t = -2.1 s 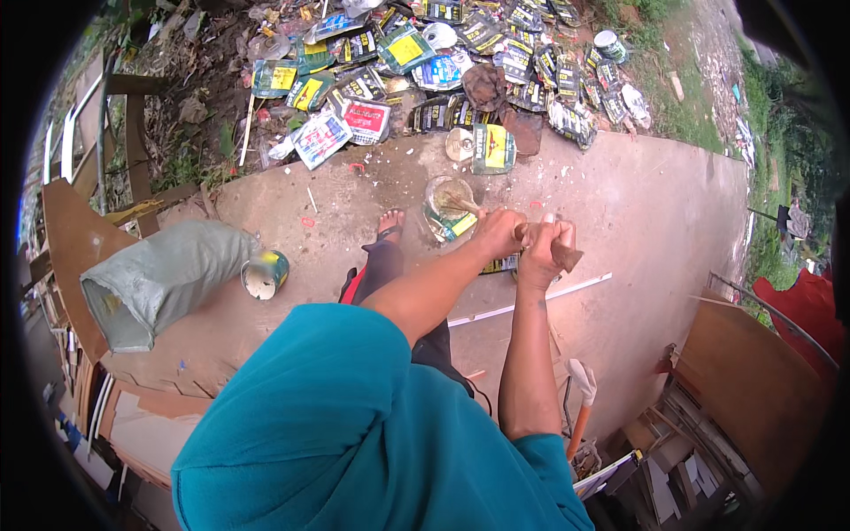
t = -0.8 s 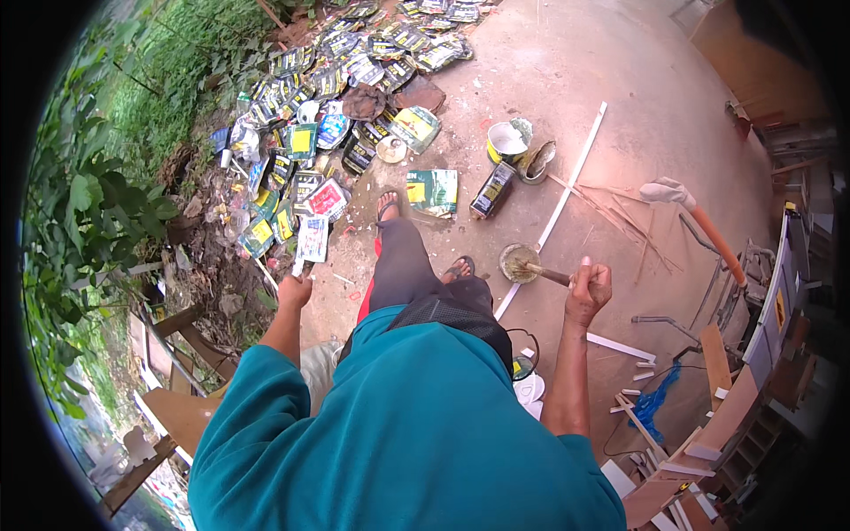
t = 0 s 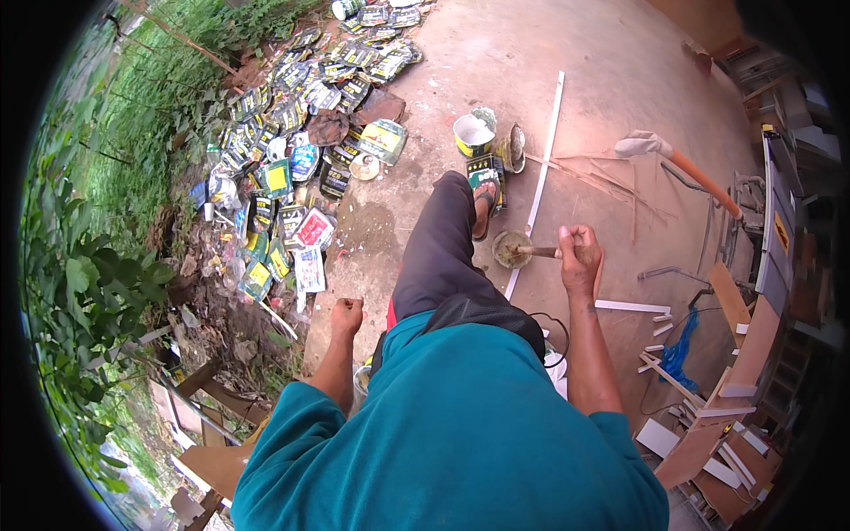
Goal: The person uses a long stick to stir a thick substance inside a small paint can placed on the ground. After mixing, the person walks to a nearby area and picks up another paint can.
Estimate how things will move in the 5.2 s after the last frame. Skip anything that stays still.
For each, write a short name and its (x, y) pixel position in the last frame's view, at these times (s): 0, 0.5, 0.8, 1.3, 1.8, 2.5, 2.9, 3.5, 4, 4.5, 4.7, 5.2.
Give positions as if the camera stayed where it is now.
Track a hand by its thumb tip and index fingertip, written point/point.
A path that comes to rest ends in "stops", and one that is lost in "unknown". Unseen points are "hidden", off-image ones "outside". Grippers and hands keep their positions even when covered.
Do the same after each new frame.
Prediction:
wooden stick tamper with cement-filled can head: (531, 251) (537, 217) (555, 248) (546, 235) (537, 241) (540, 237) (503, 199) (397, 153) (381, 167) (338, 161) (358, 165) (399, 195)
left hand: (360, 296)/(354, 304) (375, 277)/(371, 285) (327, 264)/(327, 270) (307, 252)/(307, 259) (301, 272)/(300, 280) (325, 250)/(321, 257) (321, 297)/(320, 311) (337, 313)/(337, 321) (335, 373)/(341, 382) (312, 318)/(318, 325) (327, 334)/(332, 343) (320, 339)/(323, 347)
right hand: (563, 227)/(565, 234) (542, 222)/(543, 221) (628, 261)/(615, 263) (644, 250)/(635, 253) (627, 281)/(617, 279) (625, 263)/(616, 263) (542, 168)/(538, 186) (469, 20)/(484, 62) (410, 110)/(414, 124) (349, 55)/(366, 80) (383, 88)/(394, 111) (441, 153)/(449, 172)

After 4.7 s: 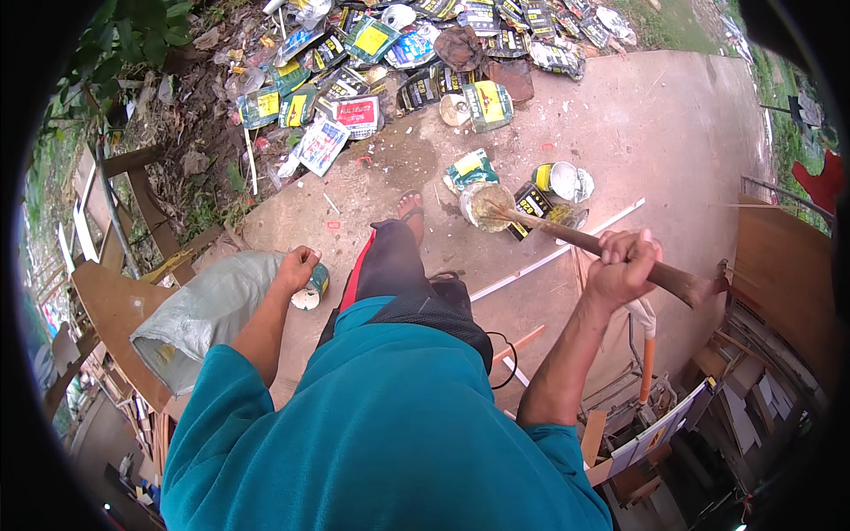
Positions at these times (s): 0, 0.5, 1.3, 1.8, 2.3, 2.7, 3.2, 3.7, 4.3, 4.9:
wooden stick tamper with cement-filled can head: (551, 230) (519, 238) (531, 308) (536, 314) (539, 312) (541, 325) (532, 343) (543, 316) (572, 313) (653, 294)
left hand: (317, 253)/(312, 260) (304, 251)/(300, 257) (279, 214)/(269, 222) (270, 199)/(267, 203) (267, 250)/(263, 256) (257, 220)/(253, 227) (308, 215)/(303, 219) (312, 228)/(301, 237) (353, 243)/(346, 243) (345, 232)/(338, 231)
right hand: (642, 229)/(627, 254) (580, 255)/(570, 272) (586, 346)/(575, 351) (586, 344)/(574, 348) (596, 335)/(584, 339) (581, 350)/(568, 351) (564, 376)/(552, 372) (582, 337)/(571, 340) (640, 330)/(627, 340) (775, 379)/(758, 389)

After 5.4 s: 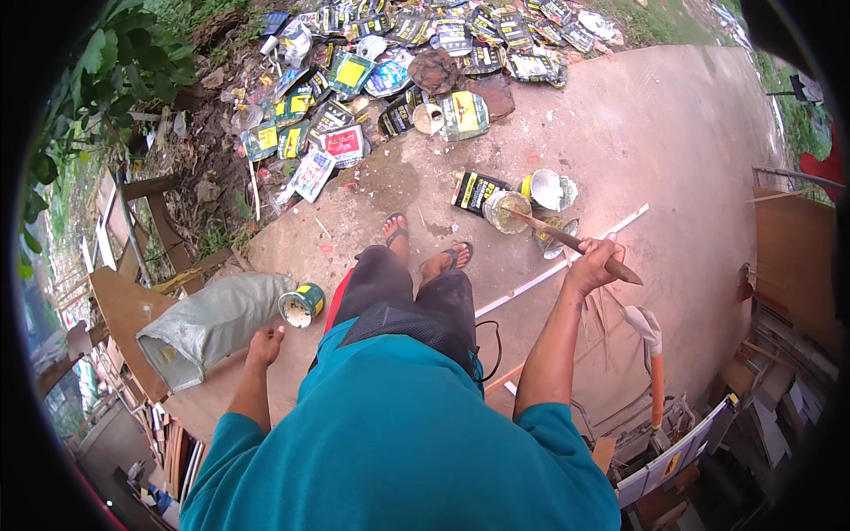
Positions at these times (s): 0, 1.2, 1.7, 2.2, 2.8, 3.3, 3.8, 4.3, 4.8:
wooden stick tamper with cement-filled can head: (545, 227) (606, 250) (539, 182) (581, 223) (479, 211) (525, 217) (473, 165) (514, 200) (483, 155)
left hand: (281, 327)/(276, 331) (756, 399)/(757, 380) (592, 214)/(591, 209) (685, 267)/(683, 261) (543, 241)/(540, 234) (688, 272)/(679, 266) (548, 176)/(546, 177) (626, 221)/(623, 222) (599, 140)/(593, 141)

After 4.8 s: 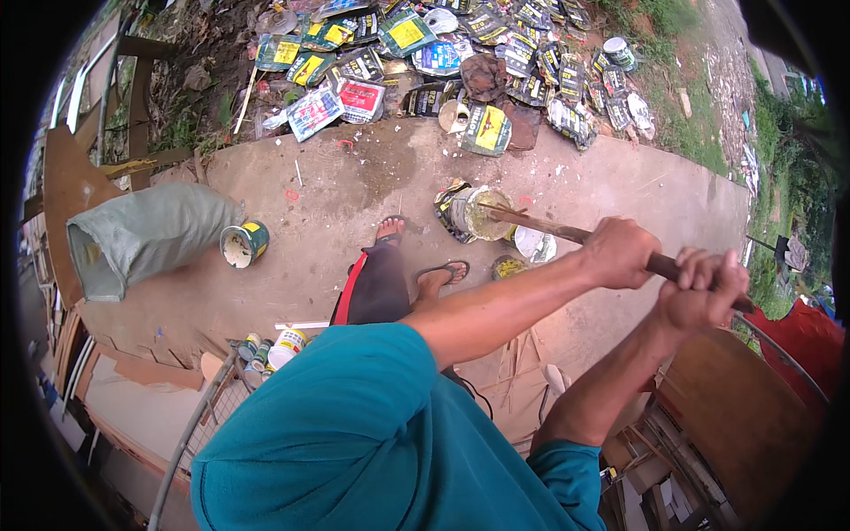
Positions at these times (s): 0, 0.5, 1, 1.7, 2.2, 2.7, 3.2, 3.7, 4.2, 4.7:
wooden stick tamper with cement-filled can head: (551, 228) (515, 237) (508, 246) (542, 324) (525, 292) (539, 324) (479, 257) (500, 296) (514, 346) (533, 361)
left hand: (641, 267)/(636, 265) (568, 290)/(568, 287) (561, 292)/(556, 287) (586, 401)/(584, 395) (540, 331)/(537, 329) (560, 377)/(558, 371) (500, 297)/(492, 289) (526, 361)/(530, 347) (304, 169)/(294, 153) (387, 214)/(376, 202)
right hand: (725, 253)/(708, 274) (633, 284)/(621, 300) (631, 277)/(618, 294) (666, 439)/(654, 444) (578, 335)/(572, 341) (608, 391)/(595, 394) (509, 279)/(501, 293) (570, 369)/(556, 373) (550, 384)/(538, 388) (563, 397)/(553, 399)

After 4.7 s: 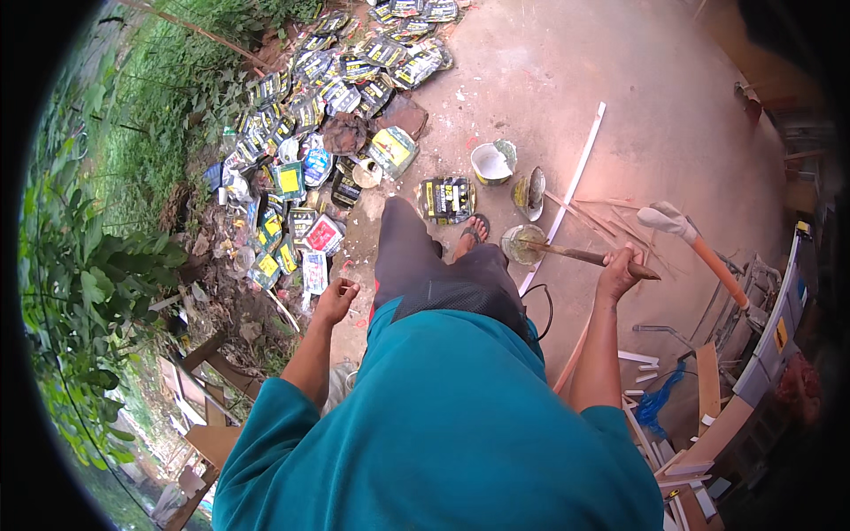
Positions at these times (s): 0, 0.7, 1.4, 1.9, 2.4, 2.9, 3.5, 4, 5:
wooden stick tamper with cement-filled can head: (560, 250) (583, 271) (552, 248) (531, 246) (525, 258) (480, 257) (489, 227) (505, 214) (488, 231)
left hand: (355, 288)/(349, 288) (322, 224)/(316, 230) (275, 335)/(277, 342) (329, 411)/(333, 414) (339, 415)/(345, 419) (261, 313)/(262, 323) (301, 240)/(297, 247) (285, 228)/(286, 239) (263, 215)/(264, 225)
right hand: (630, 243)/(624, 255) (637, 293)/(628, 297) (628, 240)/(619, 248) (606, 215)/(598, 225) (574, 232)/(569, 244) (521, 242)/(513, 262) (520, 195)/(523, 205) (538, 181)/(535, 191) (546, 239)/(535, 247)

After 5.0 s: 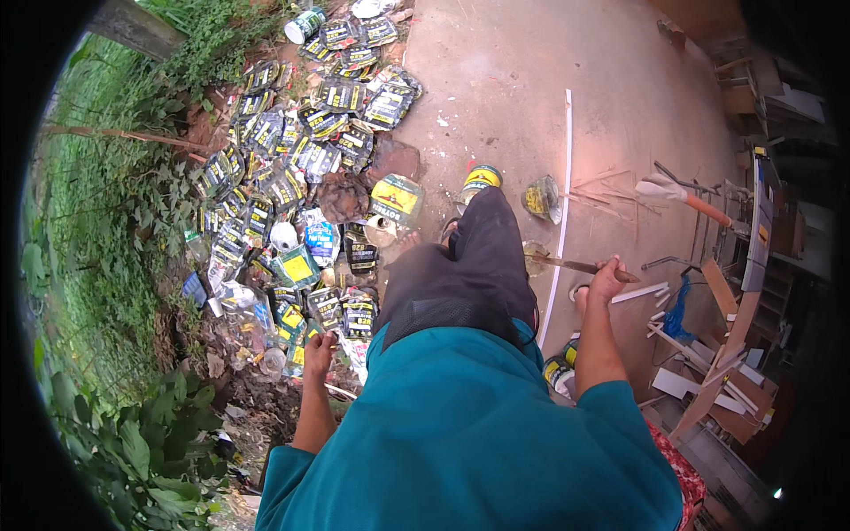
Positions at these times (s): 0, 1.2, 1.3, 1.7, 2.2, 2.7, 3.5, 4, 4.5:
wooden stick tamper with cement-filled can head: (564, 263) (585, 258) (593, 252) (610, 235) (610, 233) (608, 228) (577, 267) (603, 296) (601, 233)
left hand: (328, 331)/(332, 340) (348, 276)/(343, 285) (354, 270)/(350, 281) (374, 247)/(363, 253) (395, 329)/(387, 339) (397, 266)/(385, 271) (425, 400)/(418, 402) (709, 305)/(703, 275) (747, 203)/(735, 195)
right hand: (615, 257)/(607, 264) (641, 257)/(632, 262) (639, 250)/(630, 256) (635, 223)/(631, 235) (635, 216)/(634, 229) (633, 207)/(632, 221) (612, 233)/(610, 244) (780, 282)/(766, 305) unknown

